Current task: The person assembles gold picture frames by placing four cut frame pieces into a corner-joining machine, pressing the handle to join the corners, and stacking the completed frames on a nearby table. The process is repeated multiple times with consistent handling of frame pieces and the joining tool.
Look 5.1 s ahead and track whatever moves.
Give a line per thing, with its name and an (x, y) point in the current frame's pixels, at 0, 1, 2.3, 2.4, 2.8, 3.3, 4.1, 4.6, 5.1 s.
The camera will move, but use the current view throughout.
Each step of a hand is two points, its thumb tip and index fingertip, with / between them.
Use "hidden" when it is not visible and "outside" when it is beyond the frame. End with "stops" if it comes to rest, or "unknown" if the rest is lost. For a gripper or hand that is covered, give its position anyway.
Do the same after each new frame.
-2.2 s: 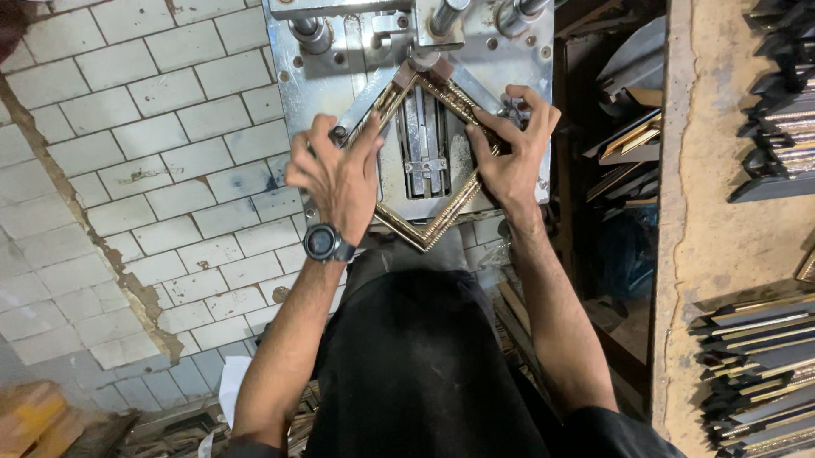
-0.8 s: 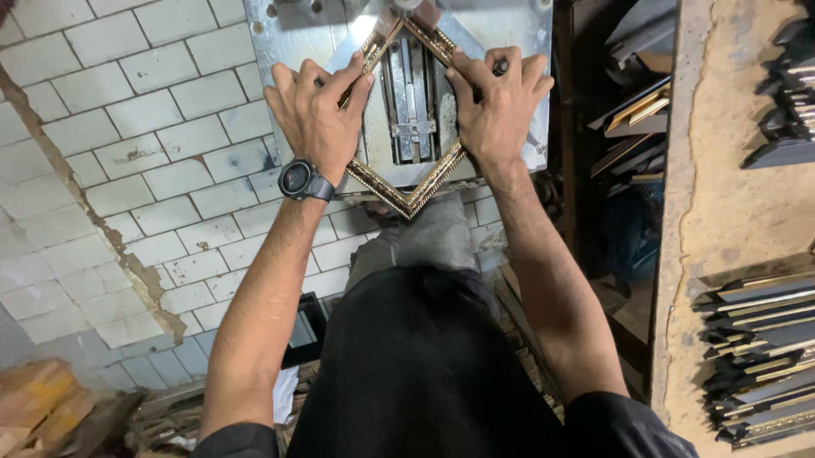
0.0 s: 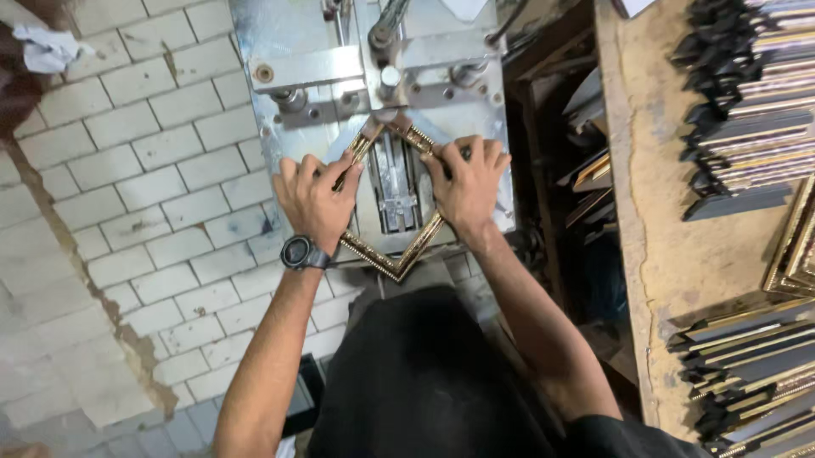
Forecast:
gold picture frame: (392, 200) outside outside stops
short gold and black frame strip: hidden hidden (505, 231) (472, 235) (428, 289) (402, 286) (422, 297) (355, 162) (359, 151)
long gold and black frame strip: hidden hidden (550, 373) (501, 356) (442, 277) (423, 273) (446, 276) (428, 169) (418, 149)
left hand: (360, 153)/(349, 145) (667, 249)/(672, 236) (510, 248)/(515, 247) (485, 260)/(489, 256) (438, 308)/(439, 296) (404, 314)/(406, 297) (410, 313)/(408, 288) (351, 172)/(346, 155) (354, 171)/(349, 154)
right hand: (425, 146)/(438, 142) (780, 255)/(812, 249) (631, 321)/(603, 314) (499, 354)/(509, 337) (452, 321)/(449, 284) (427, 375)/(433, 336) (440, 318)/(451, 278) (440, 186)/(434, 157) (431, 169)/(425, 147)

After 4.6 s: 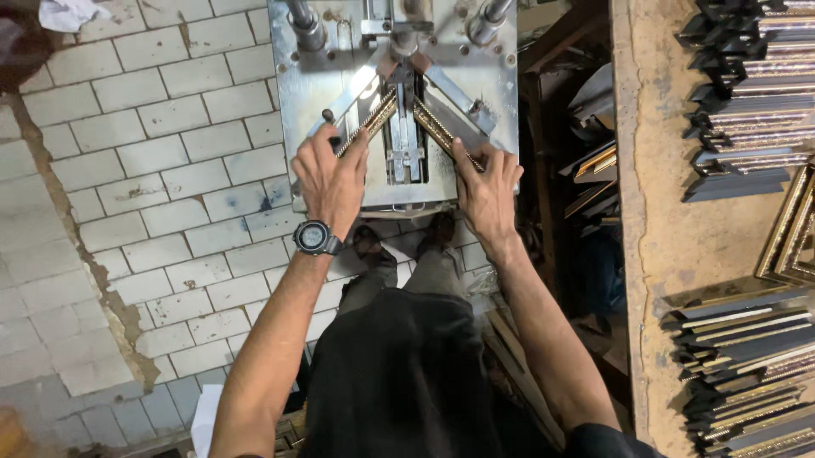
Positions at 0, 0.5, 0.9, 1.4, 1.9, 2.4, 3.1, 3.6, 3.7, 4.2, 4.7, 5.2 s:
short gold and black frame strip: (369, 126) (374, 114) (368, 98) (366, 95) (348, 107) (376, 139) (376, 139) (376, 139) (370, 126) (369, 201) stops
long gold and black frame strip: (444, 137) (434, 116) (427, 95) (433, 101) (425, 109) (460, 148) (460, 148) (460, 148) (439, 121) (433, 194) stops
short gold and black frame strip: hidden hidden hidden hidden hidden hidden (725, 132) (380, 154) (366, 133) (369, 104) (371, 122) (375, 131)
long gold and black frame strip: hidden hidden hidden hidden hidden hidden (785, 358) (488, 162) (459, 112) (450, 127) (432, 121) (437, 129)
left hand: (366, 135)/(363, 116) (370, 134)/(366, 115) (363, 116)/(357, 100) (359, 133)/(355, 115) (335, 135)/(324, 125) (664, 193)/(675, 175) (689, 145)/(690, 131) (366, 193)/(361, 173) (341, 185)/(336, 163) (362, 142)/(356, 132) (370, 140)/(367, 125) (372, 158)/(367, 144)
right hand: (458, 153)/(453, 122) (448, 136)/(444, 112) (439, 115)/(444, 101) (435, 125)/(437, 113) (435, 153)/(444, 134) (746, 380)/(760, 400) (778, 372)/(780, 375) (520, 205)/(511, 172) (472, 158)/(457, 118) (459, 166)/(462, 146) (443, 139)/(442, 120) (443, 151)/(447, 142)

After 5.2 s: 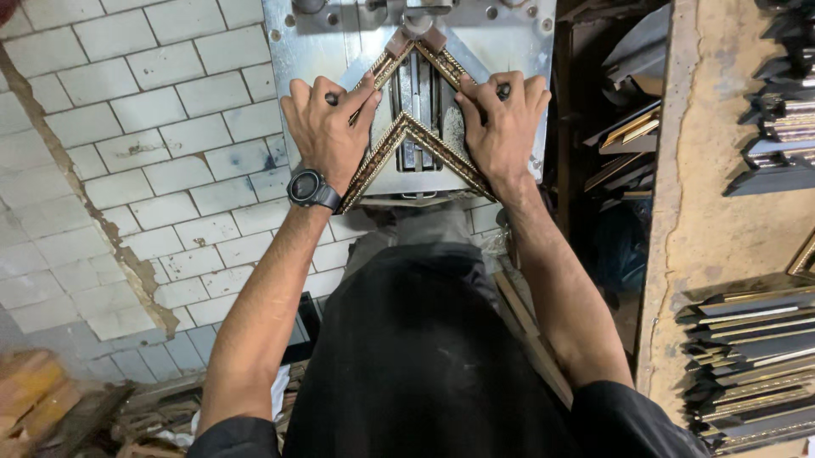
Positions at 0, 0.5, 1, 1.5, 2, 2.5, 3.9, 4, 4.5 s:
short gold and black frame strip: (372, 163) (372, 163) (353, 214) (386, 188) (378, 197) (377, 175) (451, 69) (453, 68) (439, 72)
long gold and black frame strip: (448, 155) (448, 155) (353, 92) (380, 74) (374, 87) (382, 59) (447, 179) (447, 180) (428, 182)
short gold and black frame strip: (382, 73) (382, 90) (452, 64) (447, 64) (438, 75) (447, 54) (386, 191) (386, 189) (380, 191)
long gold and black frame strip: (453, 74) (454, 85) (449, 180) (447, 182) (439, 190) (431, 177) (382, 79) (384, 78) (373, 79)
left hand: (378, 104)/(373, 88) (395, 114)/(387, 90) (348, 115)/(338, 104) (381, 89)/(375, 71) (376, 94)/(370, 86) (379, 68)/(351, 24) (387, 82)/(376, 67) (387, 93)/(376, 82) (374, 107)/(359, 83)
right hand: (458, 101)/(464, 90) (456, 116)/(465, 106) (476, 101)/(478, 72) (462, 83)/(468, 65) (452, 86)/(460, 68) (447, 106)/(434, 61) (461, 87)/(470, 71) (461, 100)/(468, 85) (442, 111)/(454, 95)

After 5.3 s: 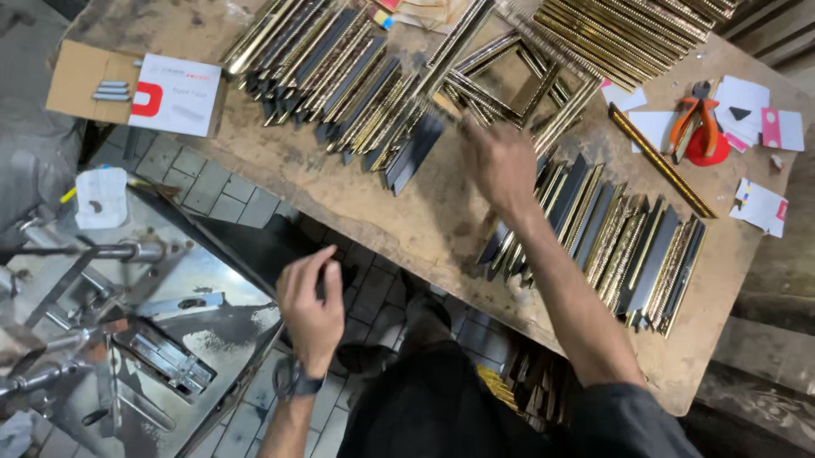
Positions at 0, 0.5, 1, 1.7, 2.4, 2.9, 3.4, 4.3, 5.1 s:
short gold and black frame strip: (484, 121) (498, 49) stops
long gold and black frame strip: (563, 117) (572, 42) stops
short gold and black frame strip: (545, 38) hidden hidden outside stops
long gold and black frame strip: (458, 45) outside stops
short gold and black frame strip: hidden (401, 72) (382, 123) (267, 382) (268, 401) (259, 414) (256, 431) (210, 310) (193, 323)
long gold and black frame strip: hidden (680, 182) (662, 177) (701, 175) (247, 442) (252, 429) (251, 423) (235, 276) (221, 280)
left hand: (333, 258)/(327, 242) (423, 91)/(404, 73) (410, 114)/(401, 108) (260, 413)/(261, 398) (259, 452)/(259, 428) outside/(248, 444) outside (195, 364)/(172, 358) (176, 379)/(159, 379)
right hand: (465, 135)/(464, 113) (686, 128)/(692, 122) (654, 152)/(676, 152) (708, 175)/(721, 162) outside/(231, 444) outside/(258, 435) outside/(279, 440) (243, 302)/(229, 294) (223, 315)/(205, 311)

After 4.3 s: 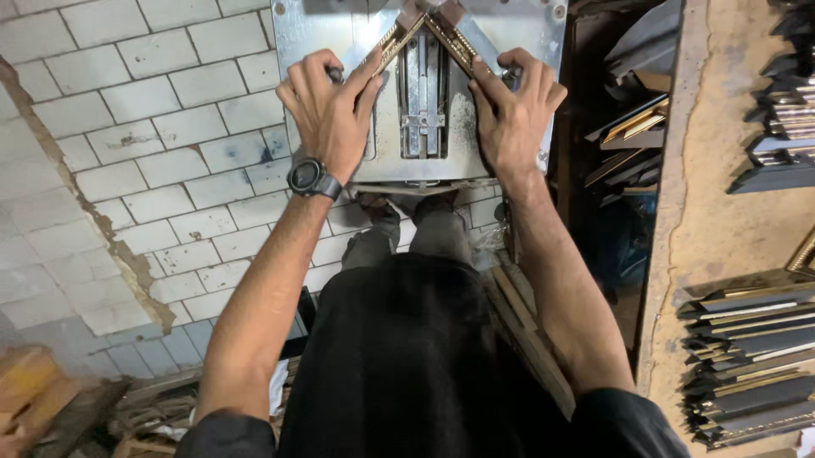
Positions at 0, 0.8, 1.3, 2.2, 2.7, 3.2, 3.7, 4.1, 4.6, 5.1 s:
short gold and black frame strip: (392, 48) (380, 41) (370, 57) (247, 21) (247, 21) (247, 21) (347, 94) (376, 173) stops
long gold and black frame strip: (461, 53) (456, 42) (446, 60) (350, 43) (350, 43) (350, 43) (429, 84) (465, 157) stops
short gold and black frame strip: hidden hidden hidden hidden (809, 42) (562, 93) (325, 98) (373, 39) (378, 62) (397, 66)
long gold and black frame strip: hidden hidden hidden (722, 369) (770, 371) (718, 263) (443, 83) (474, 75) (458, 58) (507, 70)
left hand: (376, 83)/(373, 54) (369, 78)/(365, 59) (365, 92)/(364, 69) (691, 108)/(714, 83) (731, 64)/(752, 57) (536, 134)/(520, 99) (292, 158)/(284, 129) (353, 97)/(350, 75) (372, 99)/(365, 74) (316, 109)/(276, 47)
right hand: (473, 88)/(478, 67) (468, 80)/(471, 58) (450, 90)/(450, 68) (732, 331)/(753, 350) (777, 375)/(773, 377) (682, 279)/(719, 257) (461, 122)/(443, 75) (487, 118)/(487, 88) (472, 92)/(470, 67) (615, 107)/(637, 55)

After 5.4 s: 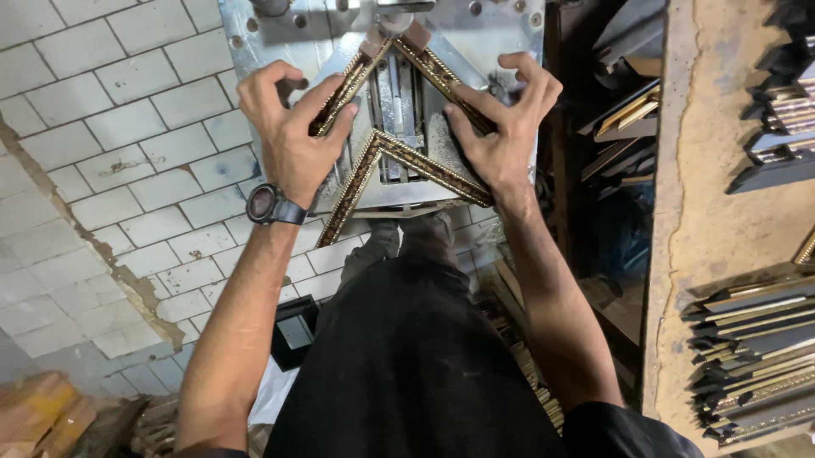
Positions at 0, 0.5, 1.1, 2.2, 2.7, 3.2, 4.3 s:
short gold and black frame strip: (350, 190) (350, 190) (350, 190) (305, 228) (356, 187) (360, 185) (337, 194)
long gold and black frame strip: (434, 169) (434, 169) (434, 169) (362, 143) (338, 62) (344, 53) (326, 105)
short gold and black frame strip: (349, 87) (360, 79) (350, 77) (475, 194) (420, 52) (422, 45) (426, 73)
long gold and black frame strip: (446, 84) (439, 76) (428, 71) (421, 99) (427, 174) (428, 172) (428, 183)
left hand: (351, 113)/(336, 90) (359, 103)/(353, 84) (351, 106)/(339, 95) (342, 142)/(332, 125) (350, 86)/(339, 63) (346, 86)/(338, 66) (357, 167)/(299, 180)
right hand: (447, 111)/(459, 96) (445, 101)/(450, 82) (436, 100)/(441, 83) (461, 111)/(459, 84) (444, 86)/(446, 61) (442, 81)/(445, 57) (439, 72)/(451, 35)

